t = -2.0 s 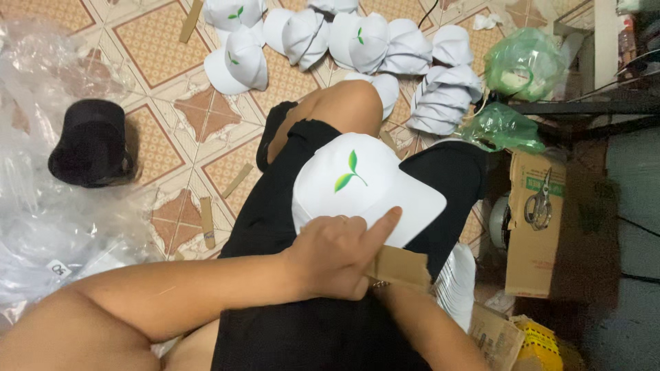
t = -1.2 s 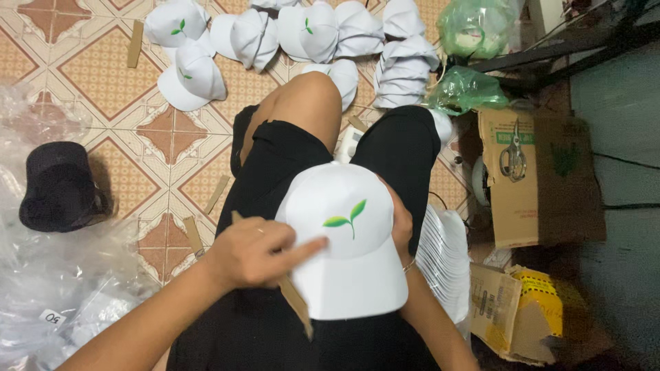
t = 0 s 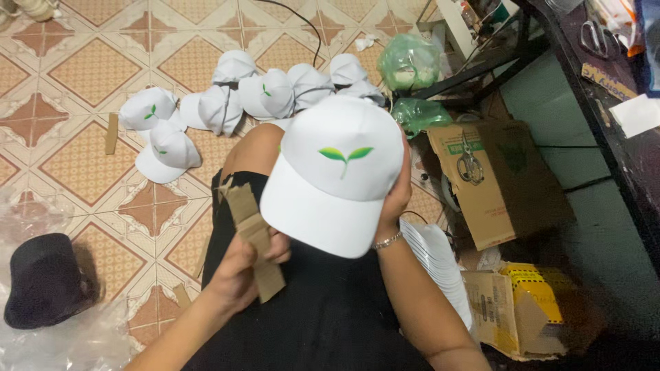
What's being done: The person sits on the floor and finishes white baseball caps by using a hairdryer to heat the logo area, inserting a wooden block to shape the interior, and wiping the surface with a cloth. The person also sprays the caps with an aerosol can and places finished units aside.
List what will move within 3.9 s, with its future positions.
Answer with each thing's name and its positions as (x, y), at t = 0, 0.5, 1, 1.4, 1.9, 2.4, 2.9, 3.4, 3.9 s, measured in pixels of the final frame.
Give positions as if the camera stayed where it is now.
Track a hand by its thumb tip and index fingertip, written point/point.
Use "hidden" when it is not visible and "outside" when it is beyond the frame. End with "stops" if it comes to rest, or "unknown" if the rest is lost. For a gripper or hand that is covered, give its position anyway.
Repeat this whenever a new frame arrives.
white cap with green sprout logo: (335, 173) (293, 151) (287, 212) (291, 206) (335, 153) (344, 120) (282, 85) (245, 46) (232, 27)
white handheld steamer (hairdryer-like): (316, 173) (316, 173) (316, 173) (316, 173) (316, 173) (316, 173) (316, 173) (325, 185) (321, 139)
brown cardboard strip: (255, 239) (286, 235) (168, 312) (294, 275) (187, 205) (259, 166) (268, 180) (277, 192) (277, 192)
green plush toy: hidden hidden (285, 258) (293, 230) (300, 202) (314, 162) hidden hidden hidden
left hand: (248, 245)/(274, 230) (264, 186)/(286, 163) (263, 327)/(274, 302) (289, 237)/(281, 238) (225, 195)/(221, 179) (272, 143)/(283, 139) (265, 109)/(277, 93) (229, 80)/(237, 63) (217, 62)/(222, 35)
right hand: (370, 160)/(393, 131) (317, 156)/(340, 107) (330, 215)/(315, 170) (317, 207)/(311, 173) (380, 146)/(378, 130) (377, 111)/(388, 92) (325, 139)/(347, 112) (314, 203)/(322, 198) (330, 151)/(328, 148)

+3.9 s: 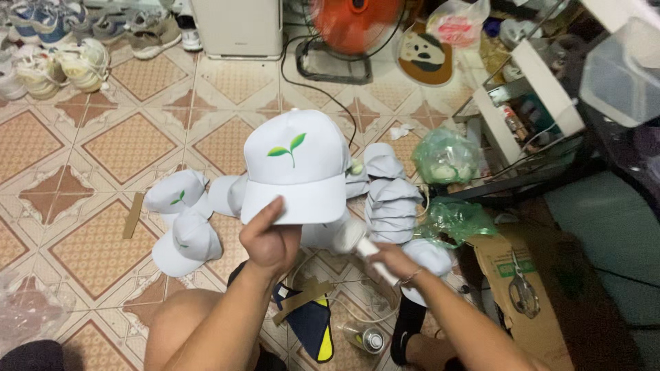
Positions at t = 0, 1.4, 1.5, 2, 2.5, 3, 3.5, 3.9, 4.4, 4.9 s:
white cap with green sprout logo: (296, 165) (328, 169) (330, 173) (329, 175) (325, 169) (326, 164) (326, 165) (325, 164) (325, 168) (329, 173)
white handheld steamer (hairdryer-like): (361, 245) (426, 188) (446, 174) (437, 175) (411, 193) (408, 194) (420, 190) (414, 192) (396, 204) (422, 191)
left hand: (277, 205)/(282, 168) (315, 227)/(324, 201) (313, 232)/(323, 206) (311, 225)/(320, 210) (308, 217)/(318, 176) (302, 215)/(316, 171) (306, 218)/(318, 175) (308, 219)/(318, 176) (309, 219)/(320, 180) (312, 222)/(327, 184)
right hand: (370, 259)/(366, 251) (409, 216)/(411, 212) (417, 204)/(418, 202) (412, 206)/(412, 208) (397, 221)/(402, 220) (392, 221)/(393, 222) (394, 220)/(394, 222) (392, 224)/(393, 226) (389, 232)/(390, 225) (402, 220)/(403, 226)

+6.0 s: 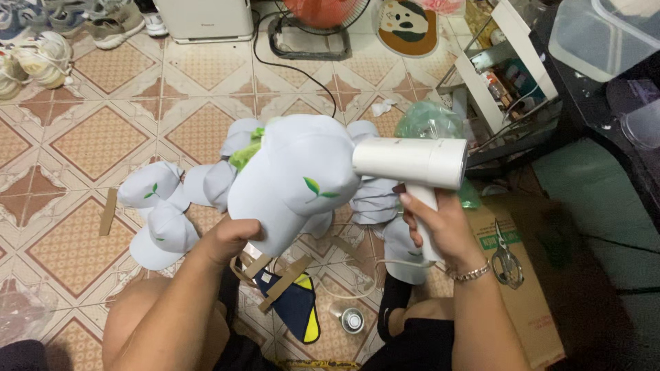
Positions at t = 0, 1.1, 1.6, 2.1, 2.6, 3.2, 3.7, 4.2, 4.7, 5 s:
white cap with green sprout logo: (294, 177) (302, 175) (298, 173) (296, 183) (289, 189) (290, 206) (295, 193) (291, 182) (298, 177) (299, 176)
white handheld steamer (hairdryer-like): (411, 170) (403, 174) (378, 189) (363, 187) (341, 214) (339, 221) (369, 185) (363, 190) (390, 169) (392, 169)
green plush toy: (247, 153) (268, 141) (268, 145) (256, 164) (262, 173) (272, 176) (263, 168) (258, 156) (263, 143) (261, 142)
left hand: (257, 230)/(274, 211) (269, 241)/(280, 190) (282, 236)/(291, 191) (288, 238)/(299, 205) (282, 244)/(299, 217) (287, 250)/(307, 223) (279, 245)/(295, 208) (278, 241)/(289, 208) (273, 244)/(277, 198) (272, 245)/(276, 196)
right hand: (393, 202)/(398, 191) (392, 208)/(395, 203) (378, 221)/(384, 207) (361, 224)/(364, 212) (365, 234)/(363, 220) (369, 236)/(367, 223) (365, 223)/(365, 202) (370, 217)/(378, 201) (384, 205)/(391, 189) (383, 205)/(386, 191)

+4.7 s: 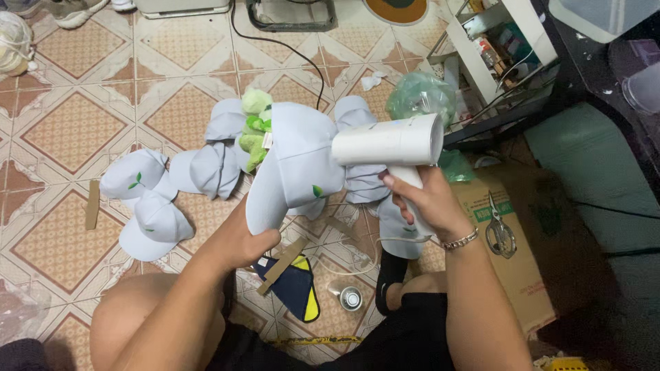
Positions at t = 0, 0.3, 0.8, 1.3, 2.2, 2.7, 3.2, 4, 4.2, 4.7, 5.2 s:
white cap with green sprout logo: (295, 162) (296, 161) (299, 168) (320, 182) (314, 171) (299, 154) (362, 165) (315, 163) (312, 163) (307, 170) (285, 159)
white handheld steamer (hairdryer-like): (392, 148) (394, 149) (463, 123) (421, 127) (431, 129) (393, 151) (444, 134) (402, 159) (403, 157) (385, 160) (350, 178)
green plush toy: (256, 128) (254, 127) (258, 125) (290, 129) (265, 131) (245, 132) (306, 134) (264, 116) (260, 117) (257, 130) (234, 128)
left hand: (274, 233)/(275, 184) (273, 234)/(274, 183) (271, 226)/(270, 223) (246, 206)/(293, 183) (278, 224)/(299, 197) (282, 217)/(296, 189) (311, 249)/(325, 217) (267, 170)/(276, 179) (267, 174)/(275, 183) (274, 176)/(276, 184) (253, 165)/(260, 177)
right hand: (387, 187)/(393, 169) (386, 187)/(389, 172) (433, 145)/(428, 158) (389, 158)/(390, 156) (406, 156)/(405, 151) (380, 189)/(385, 180) (421, 156)/(398, 152) (359, 189)/(374, 180) (356, 187)/(370, 179) (352, 186)/(359, 177) (353, 207)/(355, 193)

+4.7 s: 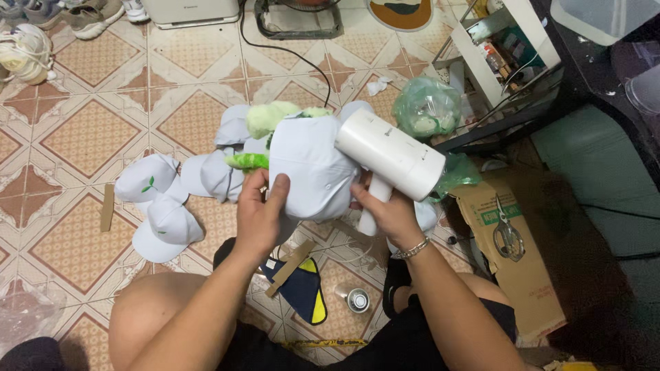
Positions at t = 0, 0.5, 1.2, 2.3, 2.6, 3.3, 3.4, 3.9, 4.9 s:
white cap with green sprout logo: (311, 170) (290, 159) (290, 162) (297, 165) (298, 167) (299, 170) (296, 172) (298, 180) (286, 187)
white handheld steamer (hairdryer-like): (389, 160) (354, 178) (357, 173) (365, 173) (377, 167) (394, 156) (376, 175) (400, 156) (395, 164)
green plush toy: (262, 131) (239, 129) (244, 131) (251, 130) (253, 128) (253, 124) (253, 125) (258, 127) hidden
left hand: (279, 176)/(282, 184) (259, 166)/(265, 177) (263, 170)/(268, 182) (263, 170)/(268, 184) (263, 169)/(267, 185) (253, 166)/(266, 177) (252, 167)/(267, 176) (247, 168)/(264, 169) (242, 168)/(263, 162)
right hand: (356, 186)/(362, 177) (357, 206)/(359, 193) (354, 206)/(358, 194) (366, 204)/(370, 190) (370, 202)/(375, 190) (383, 193)/(387, 187) (380, 202)/(382, 189) (392, 191)/(397, 184) (393, 206)/(392, 201)

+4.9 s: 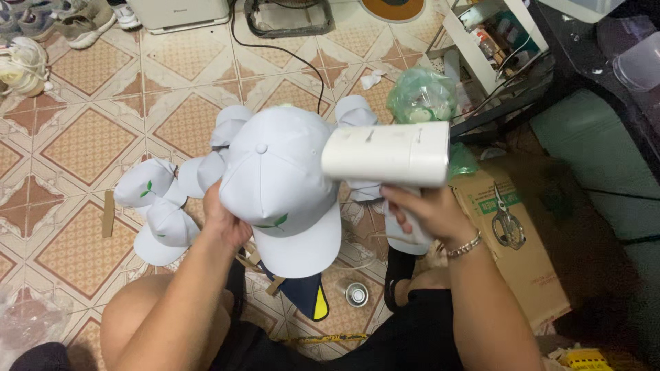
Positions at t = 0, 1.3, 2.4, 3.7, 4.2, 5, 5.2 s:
white cap with green sprout logo: (282, 185) (279, 180) (280, 177) (268, 181) (261, 181) (244, 173) (242, 176)
white handheld steamer (hairdryer-like): (388, 158) (375, 180) (357, 169) (336, 176) (324, 193) (365, 178) (345, 233)
green plush toy: hidden (336, 131) hidden (212, 180) (206, 177) (183, 169) (183, 182)
left hand: (236, 169)/(258, 162) (232, 167)/(255, 161) (239, 181)/(251, 171) (230, 189)/(247, 183) (225, 188)/(246, 182) (197, 176)/(215, 166) (198, 179)/(217, 168)
right hand: (387, 200)/(387, 194) (380, 214)/(381, 200) (349, 207)/(353, 197) (331, 212)/(336, 200) (327, 218)/(331, 189) (370, 196)/(371, 197) (352, 238)/(357, 235)

